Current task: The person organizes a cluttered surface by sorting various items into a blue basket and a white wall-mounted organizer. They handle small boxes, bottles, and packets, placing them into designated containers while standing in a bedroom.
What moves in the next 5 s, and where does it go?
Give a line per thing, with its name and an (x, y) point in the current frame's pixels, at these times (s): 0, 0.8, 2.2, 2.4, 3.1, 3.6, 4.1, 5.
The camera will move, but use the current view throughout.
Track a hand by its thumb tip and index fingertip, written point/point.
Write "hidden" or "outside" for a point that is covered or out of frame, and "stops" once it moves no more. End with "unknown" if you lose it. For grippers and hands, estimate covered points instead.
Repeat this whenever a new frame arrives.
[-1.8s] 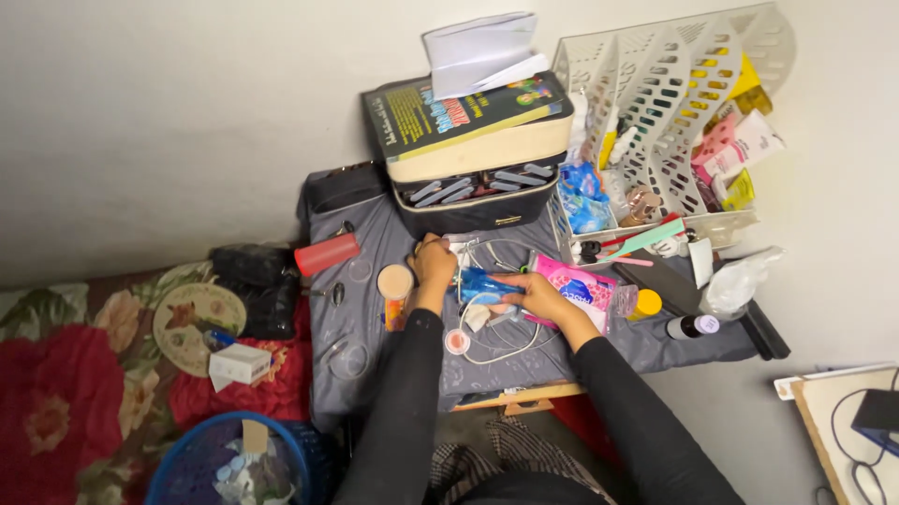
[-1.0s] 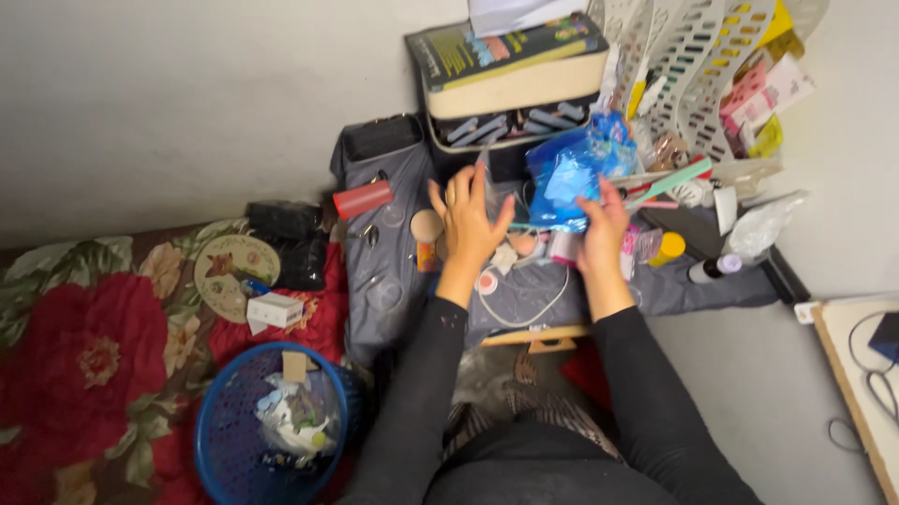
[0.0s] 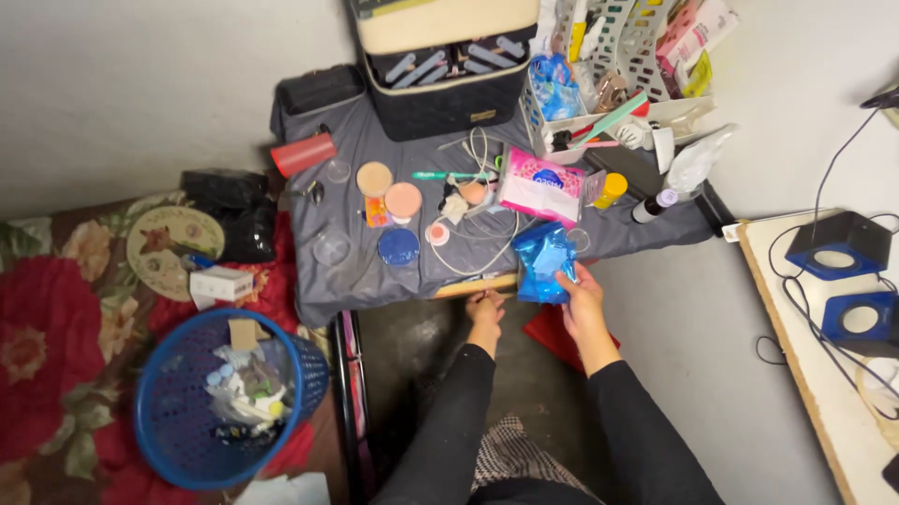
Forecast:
shiny blue plastic packet: (542, 262) (491, 315) (478, 292) (478, 292) (478, 292) hidden hidden hidden
wooden drawer: (480, 288) (525, 323) (519, 320) (520, 324) (510, 286) (523, 279) (513, 288) (492, 290)
small clear round lid: (577, 240) (577, 240) (577, 240) (577, 240) (577, 240) (577, 240) (577, 240) (413, 255)
left hand: (495, 287)/(489, 283) (478, 357)/(452, 357) (489, 362)/(442, 361) (485, 354)/(450, 356) (474, 310)/(439, 309) (513, 299)/(509, 269) (512, 306)/(498, 273) (413, 250)/(407, 240)
right hand: (558, 275)/(560, 259) (504, 314)/(510, 291) (586, 325)/(610, 318) (597, 325)/(617, 321) (588, 258)/(614, 240) (528, 287)/(535, 271) (532, 275)/(537, 268) (416, 268)/(409, 235)

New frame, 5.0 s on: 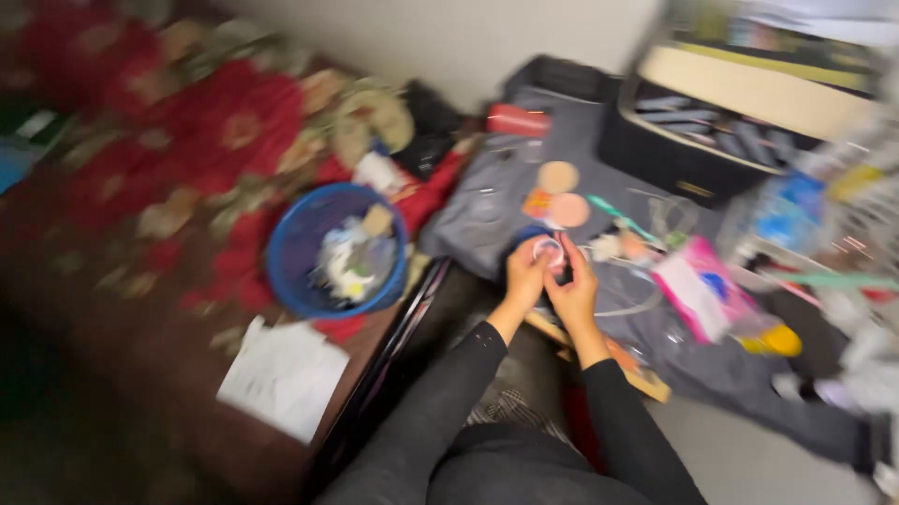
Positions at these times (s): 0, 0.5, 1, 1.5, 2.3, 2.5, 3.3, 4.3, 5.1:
small pink blush pot: (595, 254) (595, 254) (595, 254) (587, 254) (584, 257) (587, 255) hidden (613, 168) (613, 168)
small clear round lid: (548, 254) (446, 249) hidden hidden hidden hidden hidden hidden hidden
round beige powder compact: (558, 177) (558, 177) (558, 177) (558, 177) (558, 177) (558, 177) (591, 131) hidden hidden
round pink powder compact: (567, 210) (567, 210) (567, 210) (567, 210) (567, 210) (567, 210) (567, 210) (582, 137) (570, 124)
left hand: (550, 251)/(551, 239) (431, 241)/(443, 237) (557, 282)/(569, 257) (566, 273)/(572, 253) (582, 258)/(584, 232) (575, 231)/(584, 208) (545, 170)/(560, 153) (572, 154)/(566, 137) (760, 57)/outside
right hand: (547, 266)/(564, 236) (448, 252)/(446, 235) (609, 262)/(613, 250) (591, 254)/(597, 247) (580, 265)/(592, 262) (576, 256)/(589, 255) (575, 178)/(605, 143) (572, 156)/(579, 134) (683, 151)/(687, 140)

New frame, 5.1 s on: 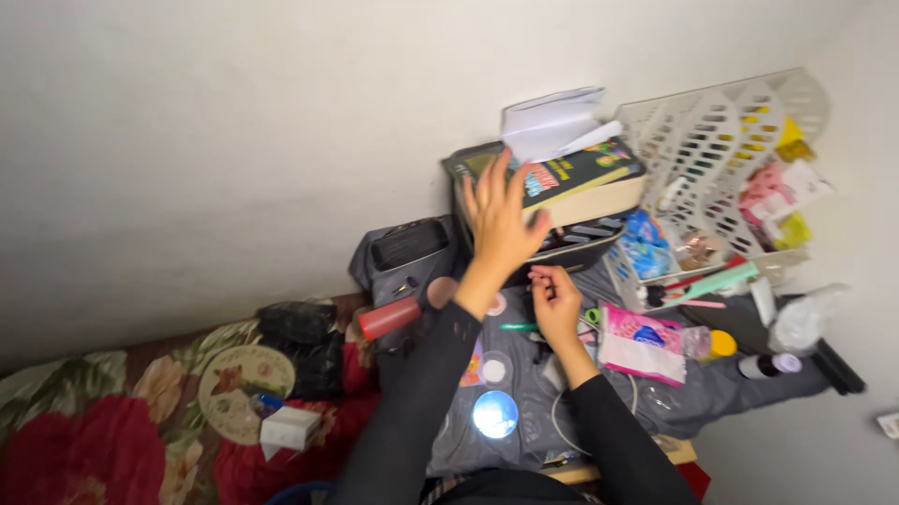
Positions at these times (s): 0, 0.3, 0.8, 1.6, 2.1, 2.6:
dark book with colorful cover: (555, 171) (526, 174) (585, 145) outside outside outside
folded white paper: (558, 125) (558, 125) (570, 108) hidden hidden hidden
left hand: (546, 211)/(528, 161) (551, 207)/(548, 153) (545, 193)/(534, 194) outside outside outside
right hand: (539, 278)/(535, 269) (590, 273)/(590, 261) (607, 222)/(601, 196) outside outside outside

